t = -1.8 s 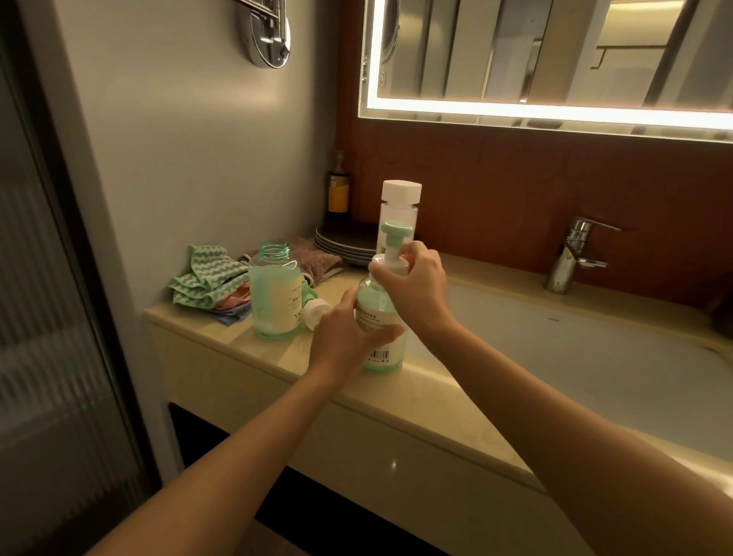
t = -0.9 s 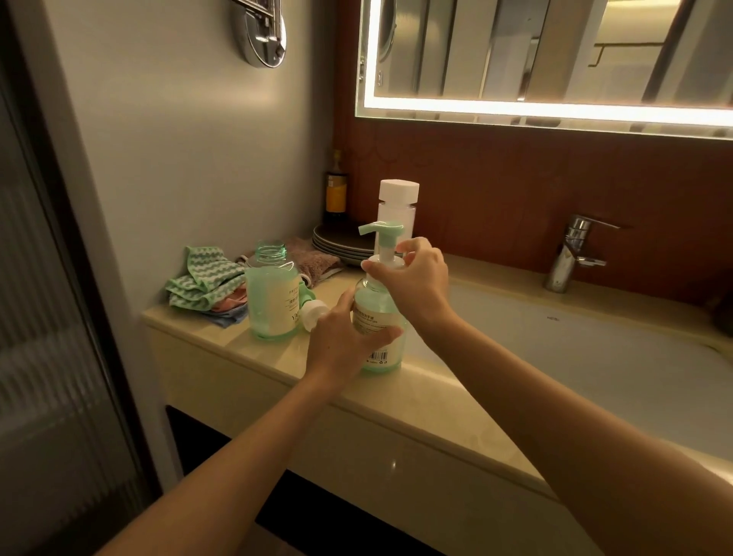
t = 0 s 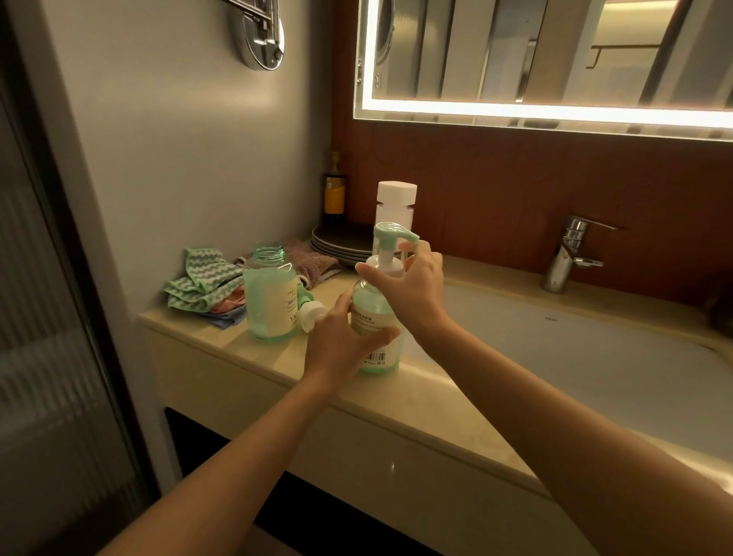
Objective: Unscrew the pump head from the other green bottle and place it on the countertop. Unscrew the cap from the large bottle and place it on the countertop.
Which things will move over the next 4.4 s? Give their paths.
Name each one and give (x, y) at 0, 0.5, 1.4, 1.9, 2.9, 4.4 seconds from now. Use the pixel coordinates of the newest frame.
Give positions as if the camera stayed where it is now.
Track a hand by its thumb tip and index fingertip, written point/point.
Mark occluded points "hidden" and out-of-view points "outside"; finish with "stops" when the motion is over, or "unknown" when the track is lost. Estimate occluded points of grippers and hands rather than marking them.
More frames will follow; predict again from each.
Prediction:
green bottle: (376, 328) (376, 327) (367, 313) (351, 294) (345, 283) (345, 283)
green and white pump head: (385, 260) (385, 260) (420, 202) (421, 281) (377, 307) (377, 307)
large frosted bottle with yellowish liquid: (395, 218) (395, 218) (395, 218) (395, 218) (395, 218) (468, 205)
white bottle cap: (396, 193) (396, 193) (396, 193) (396, 193) (396, 193) (455, 158)
left hand: (398, 329)/(365, 293) (398, 328)/(366, 296) (387, 318)/(355, 283) (367, 296)/(320, 243) (374, 237)/(352, 211) (466, 212)/(426, 190)
right hand: (358, 261)/(398, 239) (364, 261)/(399, 239) (400, 208)/(425, 190) (403, 277)/(425, 280) (404, 267)/(412, 278) (498, 173)/(497, 184)

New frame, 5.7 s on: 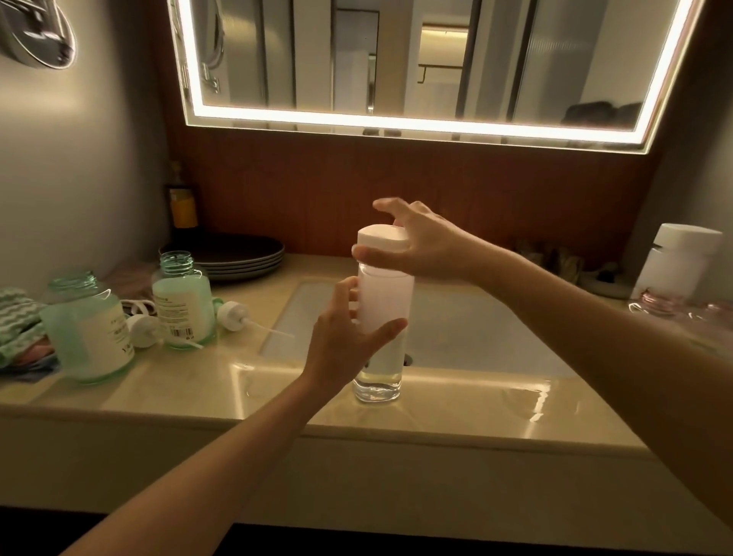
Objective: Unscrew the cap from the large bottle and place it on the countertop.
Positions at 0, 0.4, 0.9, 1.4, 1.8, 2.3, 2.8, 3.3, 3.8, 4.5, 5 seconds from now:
right hand: (352, 247)/(371, 200) (351, 251)/(355, 211) (341, 241)/(356, 202) (341, 240)/(357, 200) (356, 256)/(345, 223) (354, 256)/(350, 215) (348, 231)/(367, 219) (355, 252)/(353, 217) (348, 246)/(363, 227) (357, 255)/(351, 217) (360, 254)/(357, 214)

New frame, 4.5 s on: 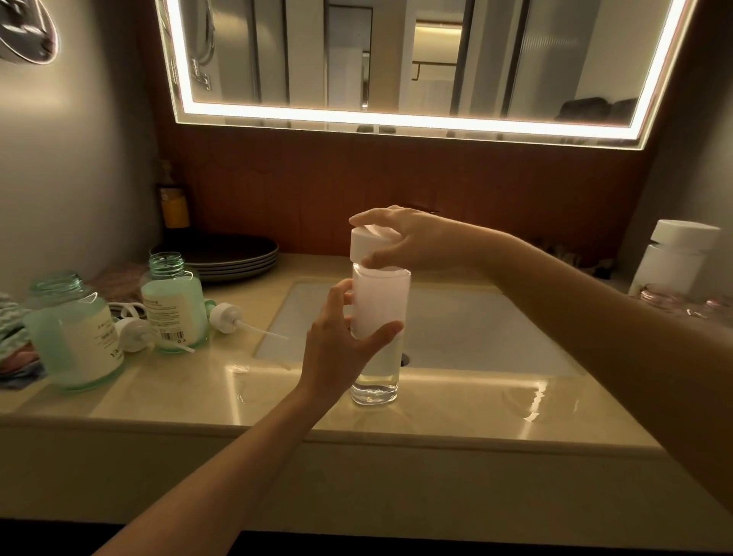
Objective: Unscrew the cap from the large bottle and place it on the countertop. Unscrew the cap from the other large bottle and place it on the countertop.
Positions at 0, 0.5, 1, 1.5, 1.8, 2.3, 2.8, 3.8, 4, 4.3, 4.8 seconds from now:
large frosted bottle with yellowish liquid: (379, 329) (379, 329) (379, 329) (379, 330) (379, 329) (379, 329) (379, 329) (273, 326) (271, 327) (280, 318) (280, 318)
white bottle cap: (374, 244) (379, 243) (375, 244) (376, 244) (373, 243) (372, 243) (378, 241) (332, 368) (328, 376) (336, 383) (336, 383)
left hand: (401, 321)/(355, 276) (401, 320)/(356, 276) (401, 320)/(356, 276) (400, 321)/(355, 276) (401, 321)/(355, 277) (402, 321)/(355, 276) (403, 320)/(355, 276) (292, 322)/(266, 271) (299, 326)/(260, 272) (275, 314)/(240, 276) (534, 305)/(512, 276)
right hand: (351, 255)/(345, 215) (355, 254)/(352, 212) (347, 244)/(340, 216) (350, 253)/(341, 217) (344, 253)/(355, 218) (342, 253)/(360, 214) (356, 262)/(343, 213) (317, 391)/(310, 332) (314, 399)/(307, 339) (342, 359)/(338, 311) (562, 264)/(561, 251)

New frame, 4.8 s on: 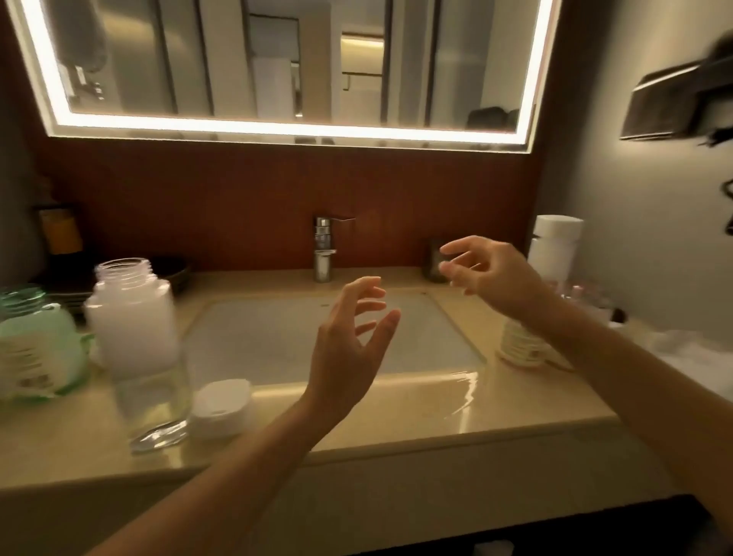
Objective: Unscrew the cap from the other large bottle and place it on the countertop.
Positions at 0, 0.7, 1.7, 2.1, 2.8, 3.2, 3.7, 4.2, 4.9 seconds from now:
large frosted bottle with pinkish liquid: (550, 266) (545, 266) (527, 258) (493, 241) (432, 333) (434, 341) stops
white bottle cap: (558, 227) (555, 225) (535, 209) (500, 178) (439, 248) (443, 256) (443, 256) (440, 256) (435, 252)
left hand: (402, 307)/(385, 280) (527, 219)/(549, 202) (505, 219)/(530, 198) (473, 184)/(494, 164) (401, 223)/(431, 227) (404, 241)/(429, 237) (425, 306)/(401, 277) (452, 323)/(423, 285) (455, 327)/(424, 287)
right hand: (435, 264)/(436, 251) (539, 250)/(556, 251) (517, 240)/(535, 230) (485, 212)/(504, 200) (423, 290)/(441, 275) (425, 302)/(441, 282) (440, 213)/(457, 211) (422, 235)/(432, 203) (404, 254)/(421, 227)

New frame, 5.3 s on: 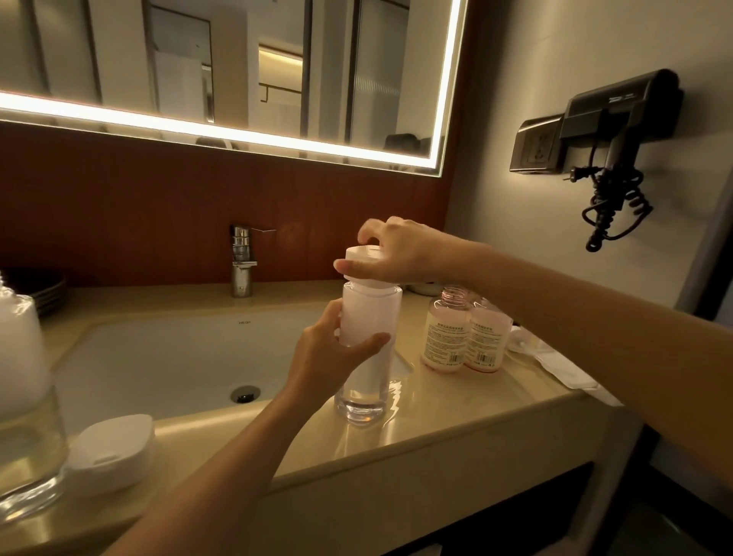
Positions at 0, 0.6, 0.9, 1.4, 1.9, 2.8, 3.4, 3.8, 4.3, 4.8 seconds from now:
white bottle cap: (369, 261) (367, 262) (372, 266) (371, 264) (369, 265) (374, 269) (376, 268) (375, 267) (422, 248) (422, 377)
right hand: (336, 264)/(353, 234) (339, 264)/(350, 243) (339, 255)/(345, 217) (335, 267)/(342, 216) (342, 272)/(335, 231) (348, 258)/(342, 234) (340, 256)/(354, 217) (352, 273)/(350, 218) (391, 238)/(416, 216) (398, 383)/(417, 352)

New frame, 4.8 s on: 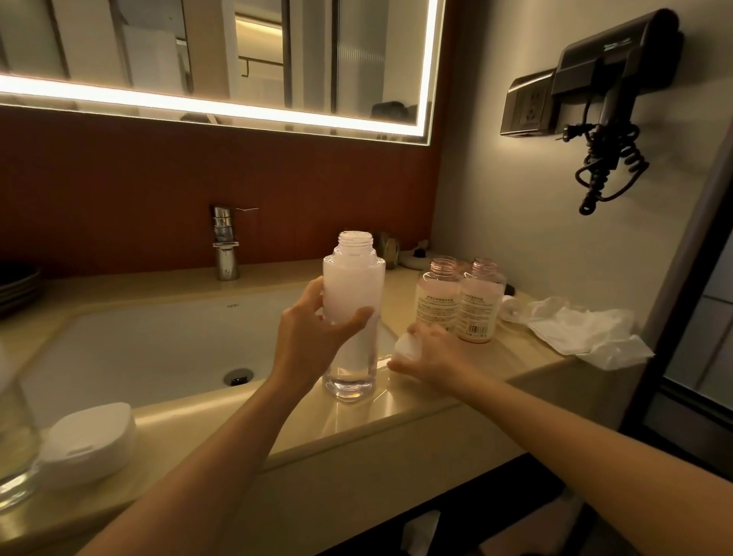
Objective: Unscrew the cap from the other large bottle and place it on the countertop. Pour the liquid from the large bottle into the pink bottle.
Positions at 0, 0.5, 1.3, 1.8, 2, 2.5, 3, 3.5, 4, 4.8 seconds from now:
large frosted bottle with pinkish liquid: (352, 321) (358, 317) (358, 316) (295, 295) (277, 290) (281, 279) (277, 269) (276, 263) stops
white bottle cap: (408, 350) (431, 357) stops
pink bottle: (438, 298) (443, 300) (429, 299) (375, 292) (358, 317) (354, 333) stops
left hand: (374, 309)/(339, 272) (380, 304)/(344, 267) (379, 330)/(340, 285) (316, 318)/(278, 268) (300, 310)/(268, 260) (291, 304)/(278, 251) (272, 308)/(281, 248) (268, 298)/(288, 237) stops
right hand: (387, 358)/(407, 326) (428, 282)/(473, 256) (401, 288)/(440, 264) (349, 283)/(386, 254) (329, 308)/(368, 272) (323, 324)/(364, 289) stops

